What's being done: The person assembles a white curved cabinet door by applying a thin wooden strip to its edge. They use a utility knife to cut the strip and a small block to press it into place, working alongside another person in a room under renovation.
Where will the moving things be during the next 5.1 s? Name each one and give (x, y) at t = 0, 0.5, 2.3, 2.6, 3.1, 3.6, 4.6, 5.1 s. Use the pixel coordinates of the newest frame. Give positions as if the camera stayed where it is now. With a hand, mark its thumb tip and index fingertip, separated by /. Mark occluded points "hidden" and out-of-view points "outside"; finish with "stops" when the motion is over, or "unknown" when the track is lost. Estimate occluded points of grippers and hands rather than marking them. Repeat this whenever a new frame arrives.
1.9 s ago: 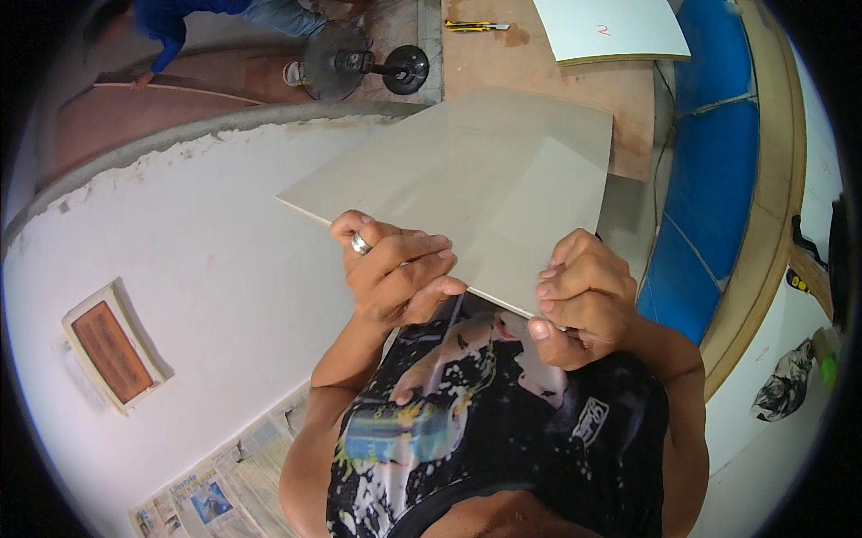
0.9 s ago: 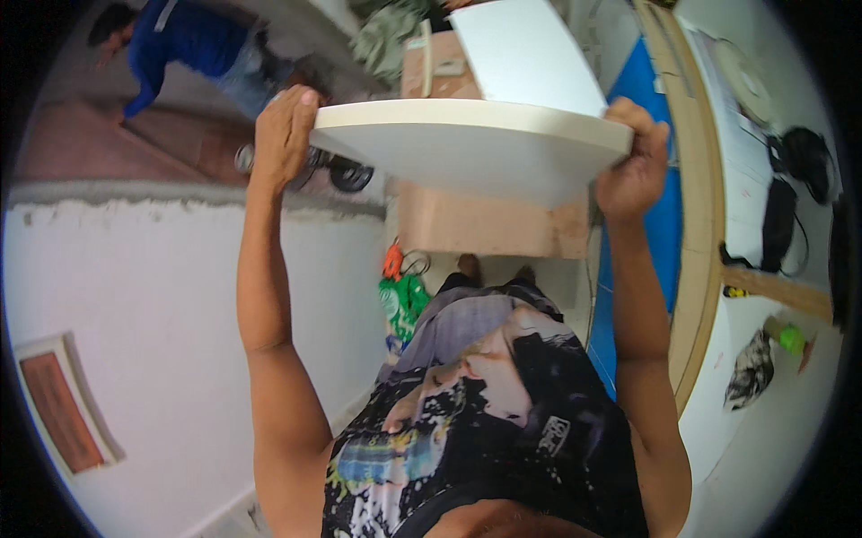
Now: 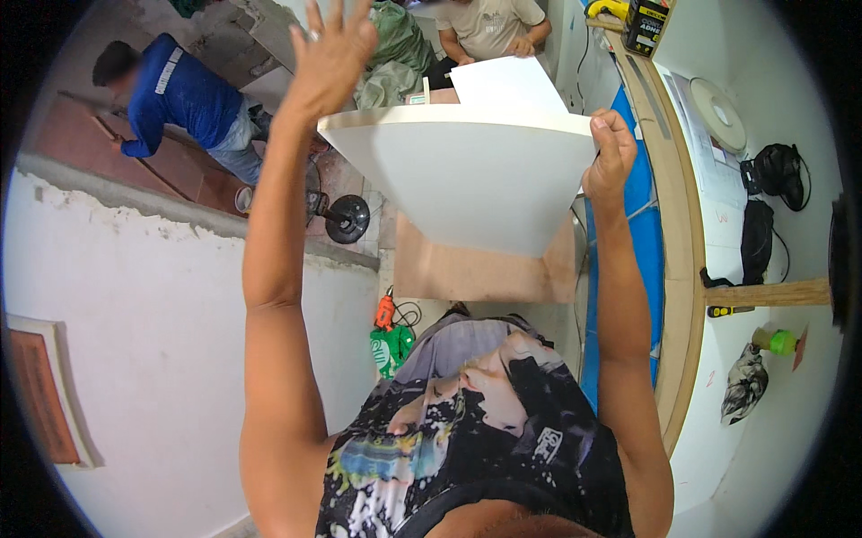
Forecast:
white edge-banded cabinet door panel: (471, 178) (475, 183) (461, 198) (506, 195) (502, 173) (409, 282) (421, 256) (433, 245)
left hand: (366, 33)/outside (521, 57)/(506, 11) (360, 91)/(352, 55) (343, 159)/(359, 145) (416, 223)/(408, 213) (356, 299)/(358, 307) (372, 260)/(373, 268) (385, 240)/(380, 248)
right hand: (596, 120)/(593, 129) (590, 126)/(590, 139) (663, 144)/(650, 141) (645, 212)/(627, 188) (568, 217)/(564, 223) (444, 242)/(462, 238) (444, 222)/(465, 218) (462, 214)/(478, 214)

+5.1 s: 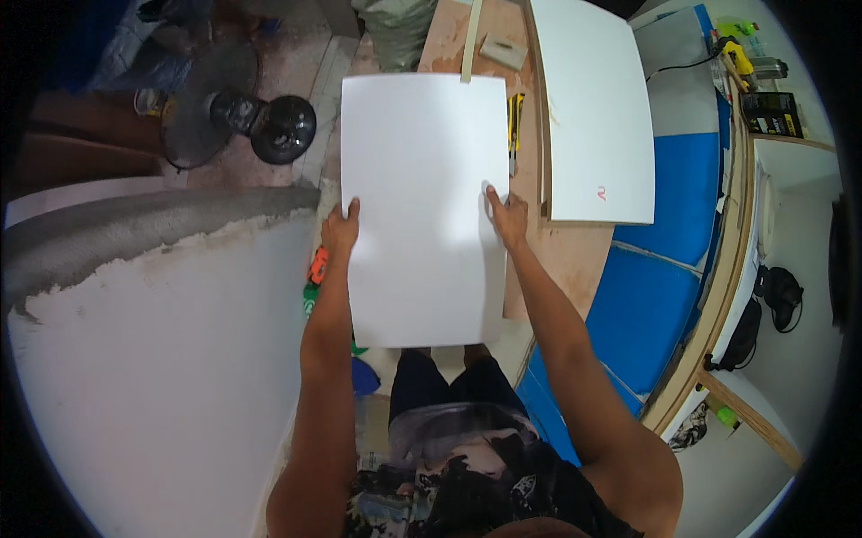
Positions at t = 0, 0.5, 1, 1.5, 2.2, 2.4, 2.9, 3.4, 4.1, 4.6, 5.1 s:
white edge-banded cabinet door panel: (423, 213) (424, 208) (396, 214) (413, 215) stops
small beige block: (504, 51) (504, 51) (504, 51) (512, 54) (444, 281) (449, 361) (384, 463) (349, 402) (331, 334) (335, 336) (399, 346)
left hand: (358, 200)/(343, 204) (367, 327)/(354, 334) (378, 328)/(373, 335) (488, 65)/(496, 38) (435, 281)/(431, 270) (458, 378)/(430, 362) (390, 467)/(343, 453) (328, 408)/(327, 385) (311, 336)/(313, 319) (317, 338)/(321, 323) (382, 346)/(371, 331)
right hand: (488, 190)/(502, 190) (499, 252)/(504, 245) (553, 194)/(556, 181) (588, 145)/(597, 128) (589, 144)/(599, 129) (558, 198)/(565, 184) (504, 189)/(505, 184) (436, 334)/(422, 308) (440, 272)/(429, 243) stops

